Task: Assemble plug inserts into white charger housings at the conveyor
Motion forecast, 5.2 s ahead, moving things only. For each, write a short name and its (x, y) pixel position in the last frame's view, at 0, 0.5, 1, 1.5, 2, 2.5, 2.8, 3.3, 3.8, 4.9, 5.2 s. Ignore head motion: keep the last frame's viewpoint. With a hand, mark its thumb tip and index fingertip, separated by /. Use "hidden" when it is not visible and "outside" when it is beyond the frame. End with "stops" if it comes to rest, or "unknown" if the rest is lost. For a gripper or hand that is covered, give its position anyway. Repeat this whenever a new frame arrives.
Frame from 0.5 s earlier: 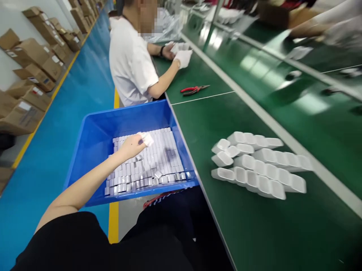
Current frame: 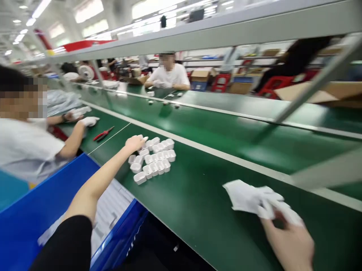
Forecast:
white plug insert with metal prongs: hidden (248, 194) (220, 187) (223, 192) (224, 192) (221, 190) (220, 191) (222, 196) (222, 198) (219, 204) (220, 201)
left hand: (147, 138)/(142, 142) (206, 183)/(219, 168) (220, 197)/(221, 179) (222, 201)/(227, 184) (221, 202)/(227, 183) (220, 200)/(224, 181) (223, 200)/(228, 182) (225, 208)/(233, 188) (226, 210)/(234, 191) (219, 218)/(228, 201) (221, 216)/(229, 198)
right hand: (258, 205)/(266, 198) (241, 198)/(254, 182) (232, 188)/(220, 181) (233, 190)/(219, 188) (230, 194)/(218, 186) (227, 195)/(219, 183) (226, 195)/(216, 184) (229, 195)/(217, 192) (229, 191)/(217, 193) (218, 197)/(211, 198) (219, 196)/(212, 193)

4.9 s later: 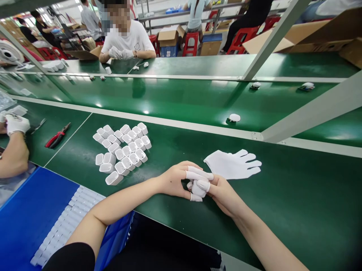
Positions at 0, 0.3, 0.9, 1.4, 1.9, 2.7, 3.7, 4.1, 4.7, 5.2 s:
white plug insert with metal prongs: (199, 188) (199, 185) (197, 181) (196, 180) (200, 174) (203, 174) (207, 164) (213, 160) (197, 169) (192, 170)
white charger housing: (114, 148) (114, 148) (114, 148) (114, 148) (134, 146) (176, 144) (189, 169) (190, 170) (189, 170) (186, 170)
left hand: (201, 203)/(208, 182) (202, 200)/(208, 179) (199, 192)/(206, 175) (198, 194)/(206, 172) (183, 175)/(185, 151) (171, 152)/(175, 145) (190, 178)/(195, 163) stops
right hand: (196, 183)/(190, 183) (197, 182)/(191, 178) (194, 187)/(189, 174) (205, 174)/(193, 174) (204, 169)/(195, 164) (209, 169)/(200, 166) (212, 163)/(209, 159) (219, 156)/(211, 154) (197, 177)/(200, 161) (196, 175)/(194, 163)

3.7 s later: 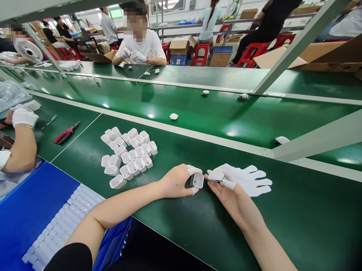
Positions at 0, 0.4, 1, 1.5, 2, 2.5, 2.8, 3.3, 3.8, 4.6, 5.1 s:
white plug insert with metal prongs: (215, 177) (221, 173) (205, 181) (200, 182) stops
right hand: (221, 177)/(218, 172) (228, 170)/(219, 166) (204, 190)/(208, 174) (203, 188)/(202, 174) stops

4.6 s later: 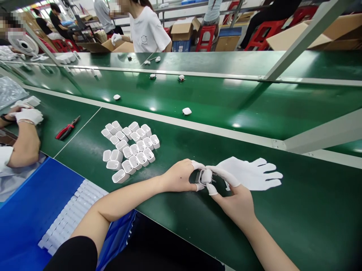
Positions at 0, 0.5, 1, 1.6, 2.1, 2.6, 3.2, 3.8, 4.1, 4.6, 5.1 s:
right hand: (209, 182)/(209, 169) (210, 183)/(209, 169) (209, 184)/(209, 170) (208, 183)/(207, 169) (210, 184)/(209, 170) (209, 183)/(207, 170) (210, 187)/(213, 176) (209, 186)/(215, 173) (209, 185)/(212, 173) (209, 184)/(212, 171) (209, 185)/(210, 175)

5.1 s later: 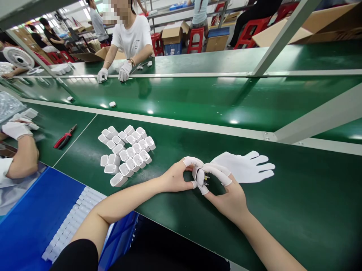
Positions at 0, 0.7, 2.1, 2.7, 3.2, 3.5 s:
white plug insert with metal prongs: (201, 178) (201, 176) (203, 174) (205, 169) stops
left hand: (197, 185)/(202, 167) (199, 188)/(201, 167) (200, 183)/(206, 164) (202, 179)/(201, 160) stops
right hand: (203, 181)/(203, 171) (201, 180)/(201, 168) (204, 172)/(200, 162) (206, 171)/(206, 159) (201, 174)/(201, 167) (201, 172)/(202, 166)

